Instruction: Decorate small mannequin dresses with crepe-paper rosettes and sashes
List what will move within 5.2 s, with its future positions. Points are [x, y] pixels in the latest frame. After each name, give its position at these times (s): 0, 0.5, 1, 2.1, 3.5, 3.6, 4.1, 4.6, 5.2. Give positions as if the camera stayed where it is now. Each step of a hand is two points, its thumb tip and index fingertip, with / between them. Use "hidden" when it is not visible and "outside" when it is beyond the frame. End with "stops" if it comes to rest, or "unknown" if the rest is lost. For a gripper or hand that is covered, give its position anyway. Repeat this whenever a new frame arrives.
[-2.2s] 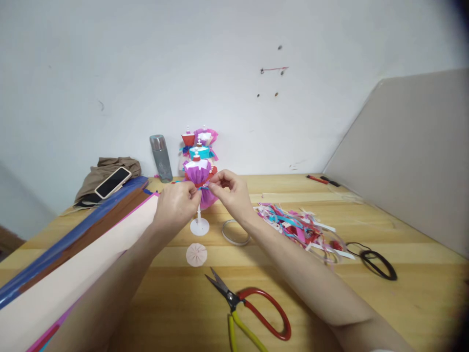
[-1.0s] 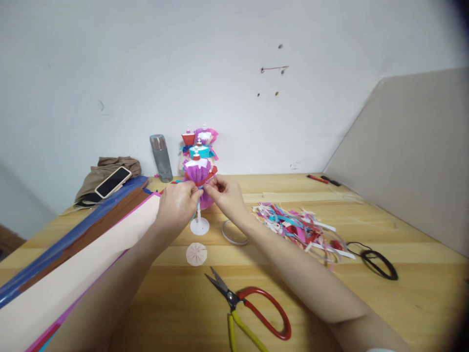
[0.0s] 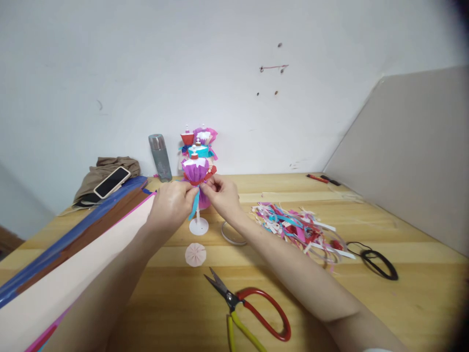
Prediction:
teal paper ribbon: [196, 200] [196, 199] [196, 199] [201, 195] [208, 193] [208, 193] [206, 196] stops
left hand: [196, 187]/[193, 204] [195, 189]/[191, 183] [201, 187]/[201, 180] [198, 194]/[191, 204] [210, 192]/[208, 205] [209, 191]/[208, 204] [212, 192]/[211, 202] stops
right hand: [201, 184]/[210, 192] [202, 184]/[211, 192] [203, 183]/[211, 192] [203, 183]/[210, 193] [212, 185]/[215, 188] stops

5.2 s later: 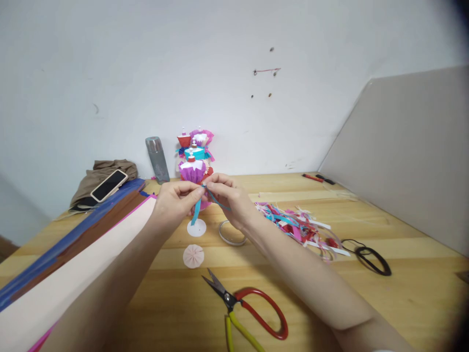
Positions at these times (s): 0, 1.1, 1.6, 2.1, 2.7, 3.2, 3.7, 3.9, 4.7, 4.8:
left hand: [206, 192]/[207, 200] [190, 196]/[183, 211] [196, 190]/[199, 181] [197, 191]/[199, 182] [200, 195]/[203, 183] [199, 190]/[201, 184] stops
right hand: [206, 185]/[207, 188] [208, 184]/[210, 187] [201, 189]/[201, 190] [201, 188]/[205, 185] [201, 187]/[206, 178] [198, 188]/[203, 180] [199, 192]/[206, 185] [200, 192]/[204, 184] [201, 188]/[204, 185] [200, 187]/[204, 185]

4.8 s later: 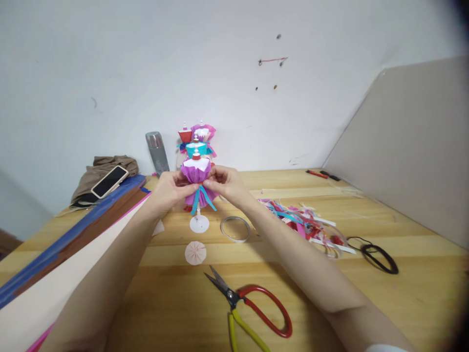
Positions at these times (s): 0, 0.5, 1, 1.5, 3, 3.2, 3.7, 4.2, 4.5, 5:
left hand: [203, 186]/[202, 180] [204, 185]/[201, 171] [201, 187]/[198, 172] [198, 187]/[196, 174] [201, 183]/[198, 167] [200, 184]/[197, 167] [198, 183]/[197, 166] [197, 185]/[197, 169] [195, 186]/[196, 168] [196, 186]/[197, 175]
right hand: [202, 183]/[206, 181] [202, 183]/[207, 181] [201, 183]/[206, 182] [201, 181]/[206, 180] [201, 181]/[205, 181] [201, 180]/[204, 181] [199, 199]/[199, 173] [202, 199]/[199, 175] [202, 199]/[198, 176] [223, 226]/[229, 223]

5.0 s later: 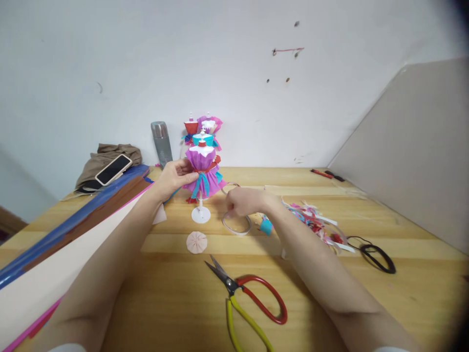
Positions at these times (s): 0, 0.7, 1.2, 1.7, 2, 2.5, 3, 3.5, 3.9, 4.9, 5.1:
teal paper ribbon: [202, 183] [199, 193] stops
pale pink pleated paper rosette: [196, 242] [192, 242] [208, 207] [205, 194] [202, 180] [201, 177] [200, 175] [196, 185] [198, 177] [200, 197] [197, 192]
left hand: [200, 177]/[202, 166] [160, 132]/[164, 135] [210, 177]/[208, 182] [191, 162]/[191, 166] [184, 149]/[200, 165] [179, 147]/[200, 168] [182, 148]/[196, 171] [173, 141]/[201, 161] [171, 142]/[197, 164] [200, 198]/[194, 200] [197, 193]/[190, 199]
right hand: [225, 218]/[231, 216] [196, 237]/[194, 244] [210, 202]/[213, 200] [211, 190]/[215, 191] [207, 178]/[210, 177] [206, 176]/[212, 176] [206, 175]/[211, 175] [208, 186]/[206, 193] [203, 178]/[210, 179] [203, 191]/[207, 191] [202, 193]/[205, 190]

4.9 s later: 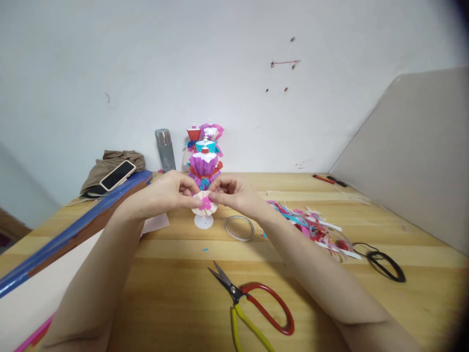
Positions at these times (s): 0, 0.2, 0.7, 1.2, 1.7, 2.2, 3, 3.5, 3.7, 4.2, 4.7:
pale pink pleated paper rosette: [204, 202] [202, 197] [205, 185] [204, 181] [204, 180] [200, 189] [202, 198] [203, 181] stops
left hand: [204, 203]/[198, 205] [202, 198]/[194, 204] [199, 191]/[198, 183] [207, 190]/[208, 178] [192, 191]/[192, 184] [200, 198]/[194, 205] [190, 186]/[187, 187] [205, 175]/[203, 183] [207, 189]/[208, 177] [209, 189]/[205, 182] [209, 186]/[204, 179]
right hand: [208, 197]/[211, 196] [206, 198]/[209, 195] [209, 188]/[217, 192] [209, 183]/[216, 190] [204, 184]/[213, 188] [206, 191]/[211, 194] [207, 200]/[212, 200] [207, 184]/[211, 185] stops

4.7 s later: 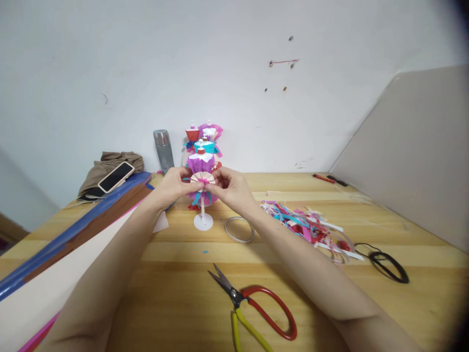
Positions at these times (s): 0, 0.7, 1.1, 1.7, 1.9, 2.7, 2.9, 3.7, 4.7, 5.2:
left hand: [208, 188]/[203, 181] [209, 188]/[206, 178] [210, 187]/[207, 178] [207, 185]/[203, 181] [208, 187]/[201, 183] [208, 184]/[207, 170] [209, 186]/[207, 174] [210, 186]/[204, 175] [207, 182]/[203, 164] [205, 181]/[201, 165]
right hand: [205, 184]/[210, 184] [206, 182]/[213, 181] [207, 181]/[214, 181] [206, 181]/[210, 181] [205, 185]/[210, 180] [205, 183]/[212, 181] [206, 183]/[212, 181] [204, 184]/[212, 181] [209, 184]/[221, 190] [209, 205]/[214, 209]

